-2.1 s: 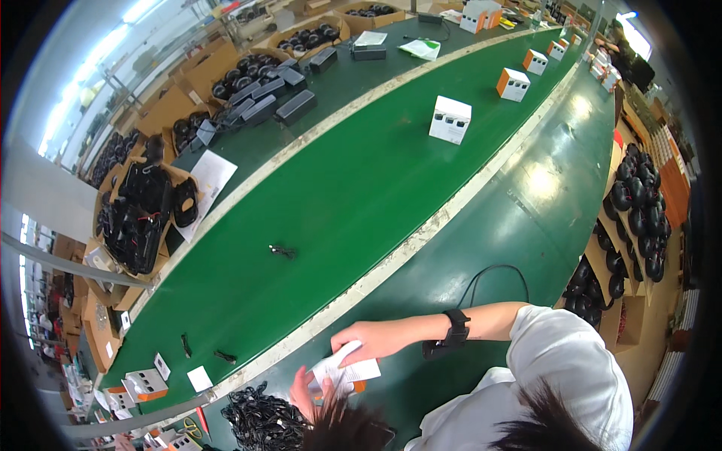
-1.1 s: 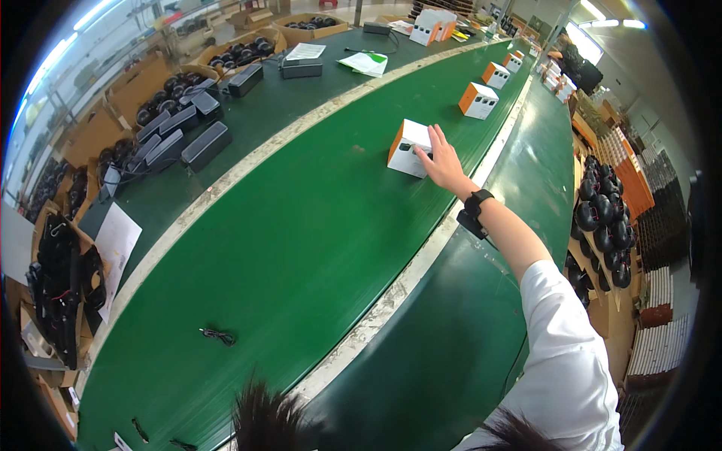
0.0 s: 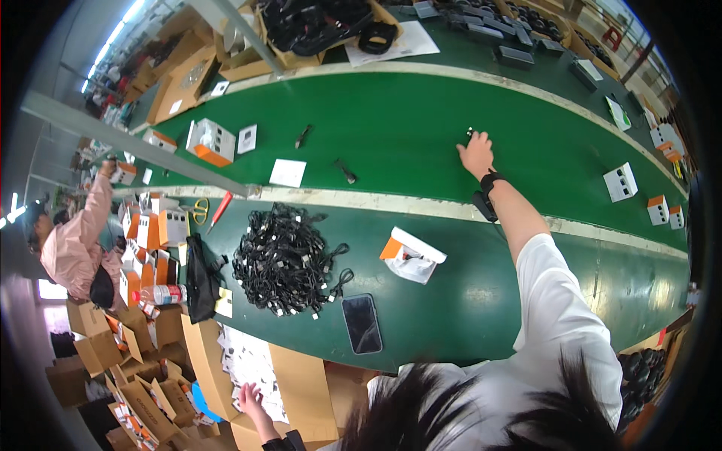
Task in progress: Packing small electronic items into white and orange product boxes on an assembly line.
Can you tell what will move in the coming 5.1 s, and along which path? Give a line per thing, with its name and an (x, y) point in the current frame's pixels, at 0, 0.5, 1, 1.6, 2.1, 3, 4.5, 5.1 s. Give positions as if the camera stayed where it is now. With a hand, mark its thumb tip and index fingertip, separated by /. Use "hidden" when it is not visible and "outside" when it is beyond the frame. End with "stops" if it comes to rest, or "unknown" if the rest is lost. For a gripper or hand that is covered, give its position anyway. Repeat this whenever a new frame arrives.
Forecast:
white and orange product box: (412, 256) (412, 256) (419, 246) (422, 232) (419, 224) (416, 233) (536, 172) (593, 180)
white paper card: (288, 173) (288, 173) (288, 173) (288, 173) (288, 173) (288, 173) (288, 173) (393, 175)
bundled black cable: (468, 136) (475, 158) (412, 251) (423, 232) hidden hidden hidden hidden
left hand: (245, 386)/(246, 383) (396, 266)/(394, 250) (416, 275)/(409, 250) (411, 236)/(412, 223) (411, 239)/(412, 231) (395, 241)/(386, 214) (372, 189)/(363, 159) (383, 196)/(375, 180)
right hand: (458, 144)/(474, 133) (476, 155)/(474, 166) (420, 258)/(419, 246) (433, 241)/(430, 233) (434, 243)/(423, 235) (425, 251)/(427, 238) (544, 187)/(558, 163) (459, 182)/(467, 164)

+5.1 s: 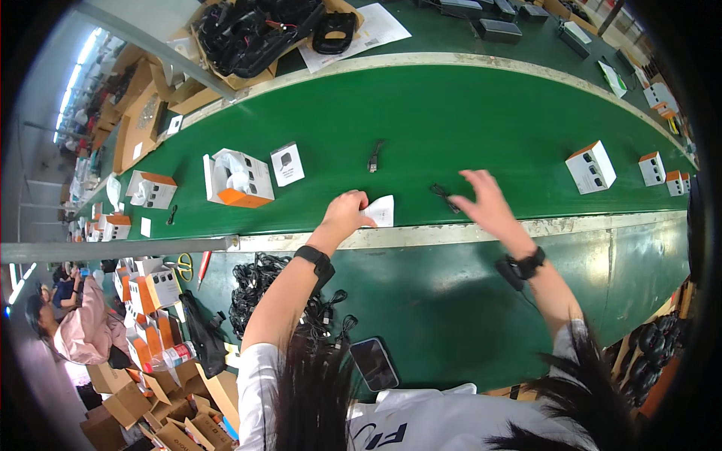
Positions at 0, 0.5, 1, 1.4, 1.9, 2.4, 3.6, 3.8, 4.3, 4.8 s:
white and orange product box: (239, 178) (239, 178) (239, 178) (239, 178) (239, 178) (343, 216) (429, 311) (427, 297) (422, 301) (426, 305)
white paper card: (380, 211) (301, 155) (312, 247) (252, 437) hidden hidden hidden hidden hidden hidden
small printed manual: (287, 165) (282, 158) (272, 274) (250, 444) hidden hidden hidden hidden hidden hidden
bundled black cable: (446, 197) (414, 165) (392, 180) (356, 259) (282, 270) (412, 331) hidden hidden hidden hidden
bundled black cable: (375, 156) (375, 156) (379, 170) (329, 264) (233, 275) (359, 354) (429, 416) (434, 394) (432, 380) (447, 421)
left hand: (372, 223)/(361, 206) (309, 157)/(281, 158) (323, 253)/(310, 234) (264, 432)/(250, 426) (271, 194)/(238, 192) (309, 200)/(314, 203) (433, 319)/(434, 302) (434, 312)/(432, 303) (420, 319)/(424, 316) (420, 314)/(424, 300)
right hand: (457, 197)/(464, 174) (408, 173)/(423, 160) (403, 172)/(411, 170) (394, 219)/(396, 213) (329, 205)/(337, 205) (434, 272)/(437, 260) (457, 311)/(455, 296) (447, 308)/(444, 293) (441, 304)/(438, 299) (455, 297)/(445, 286)

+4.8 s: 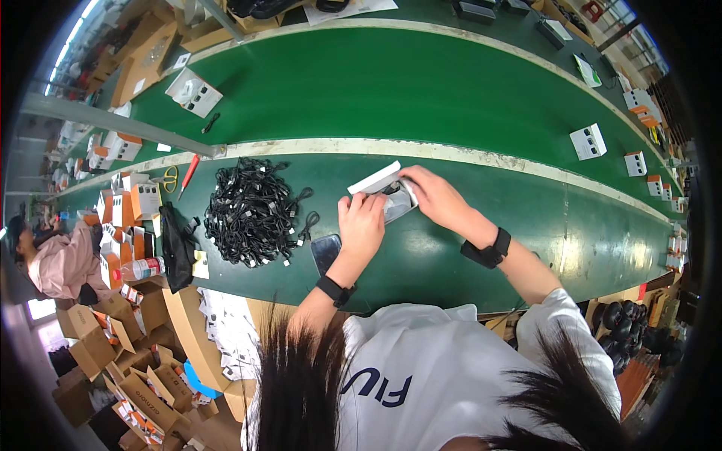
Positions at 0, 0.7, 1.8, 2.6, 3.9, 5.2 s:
white and orange product box: (386, 194) (385, 189) (393, 196) (388, 199) (538, 75) (538, 75)
white and orange product box: (194, 92) (194, 92) (194, 92) (194, 92) (242, 86) (415, 95)
bundled black cable: hidden (417, 196) (420, 202) (424, 211) (449, 235) (453, 136)
left hand: (381, 210)/(385, 195) (390, 212)/(391, 193) (381, 226)/(386, 207) (386, 226)/(384, 204) (232, 84)/(223, 94) (381, 122)/(384, 112)
right hand: (411, 186)/(402, 175) (401, 204)/(399, 190) (408, 213)/(400, 196) (414, 217)/(401, 201) (443, 240)/(446, 231) (445, 138)/(449, 133)

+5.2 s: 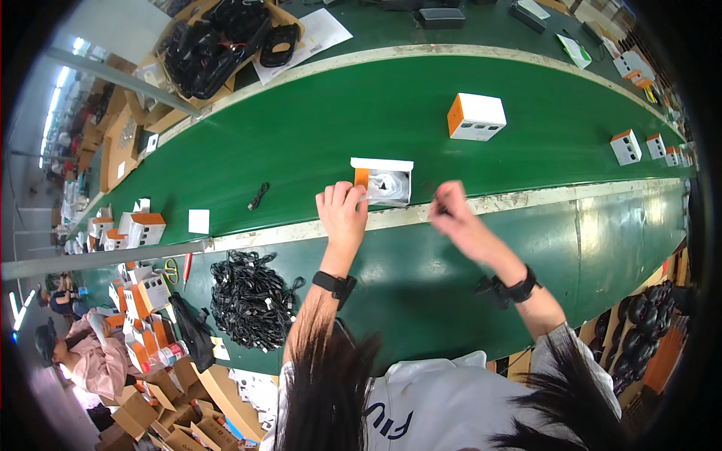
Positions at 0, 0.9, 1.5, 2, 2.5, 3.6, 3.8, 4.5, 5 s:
white and orange product box: (382, 183) (426, 171) (442, 168) (449, 161) (464, 157) (501, 162) (514, 170) (530, 164) (545, 165)
bundled black cable: (440, 205) (426, 156) (437, 154) (429, 164) hidden hidden hidden hidden hidden
left hand: (359, 196)/(359, 188) (419, 183)/(418, 175) (421, 172)/(424, 166) (425, 182)/(419, 178) (441, 174)/(438, 171) (459, 172)/(452, 140) (473, 197)/(480, 167) (477, 183)/(490, 163) (493, 184)/(501, 162)
right hand: (431, 211)/(435, 201) (434, 165)/(431, 155) (444, 161)/(443, 154) (446, 174)/(442, 170) (461, 177)/(454, 169) (478, 181)/(493, 156) (485, 188)/(492, 161) (504, 186)/(504, 168) (515, 186)/(515, 168)

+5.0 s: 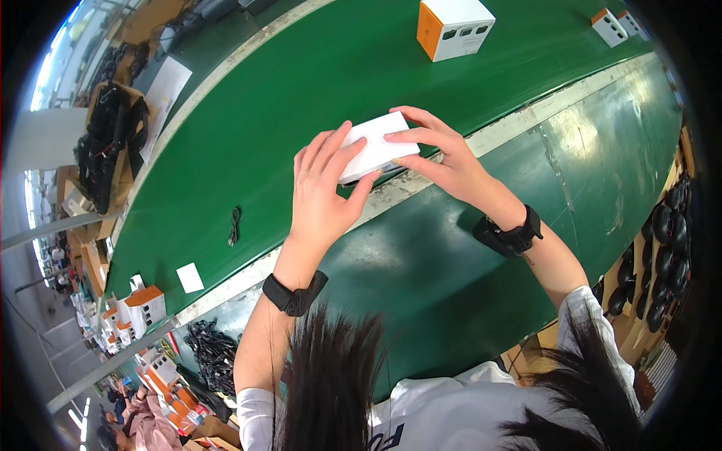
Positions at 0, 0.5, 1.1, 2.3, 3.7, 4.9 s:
white and orange product box: (376, 147) (405, 138) (431, 53) (399, 50) stops
white and orange product box: (144, 310) (144, 310) (144, 310) (144, 310) (144, 310) (201, 232)
white paper card: (190, 277) (190, 277) (190, 277) (240, 231) hidden hidden
bundled black cable: (235, 225) (235, 225) (235, 225) (219, 243) (243, 230) hidden
left hand: (370, 177)/(364, 143) (388, 176)/(396, 140) (299, 158)/(275, 140) (200, 265)/(207, 269) (162, 334)/(147, 315) (176, 279)/(171, 275)
right hand: (403, 164)/(389, 140) (425, 165)/(410, 141) (458, 67)/(437, 32) (435, 192)/(420, 171) (183, 324)/(180, 316) (173, 265)/(170, 262)

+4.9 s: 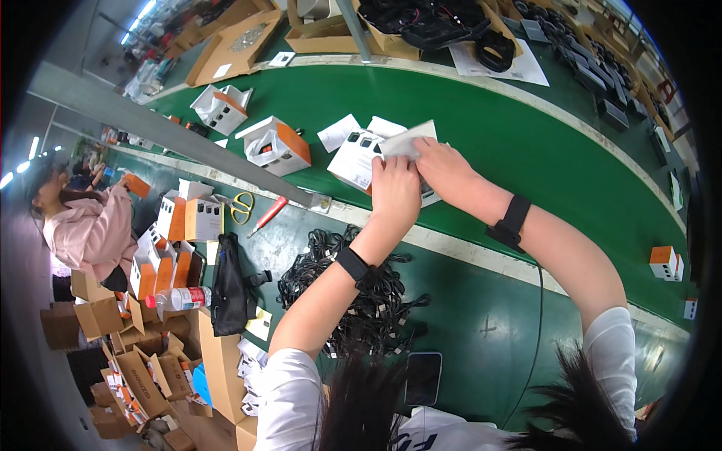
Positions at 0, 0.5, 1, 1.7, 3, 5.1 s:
white and orange product box: (413, 163) (435, 169) (454, 176) (476, 196) (503, 207) (598, 200)
white and orange product box: (359, 158) (359, 158) (359, 158) (359, 158) (458, 170) hidden
white and orange product box: (274, 147) (274, 147) (274, 147) (274, 147) (274, 147) (448, 194)
left hand: (413, 181)/(409, 171) (436, 189)/(426, 172) (442, 202)/(444, 178) (467, 219)/(464, 195) (440, 200)/(407, 147) (420, 177)/(417, 176)
right hand: (429, 170)/(426, 164) (448, 184)/(436, 166) (463, 191)/(463, 178) (484, 201)/(482, 171) (510, 228)/(511, 202) (612, 221)/(617, 204)

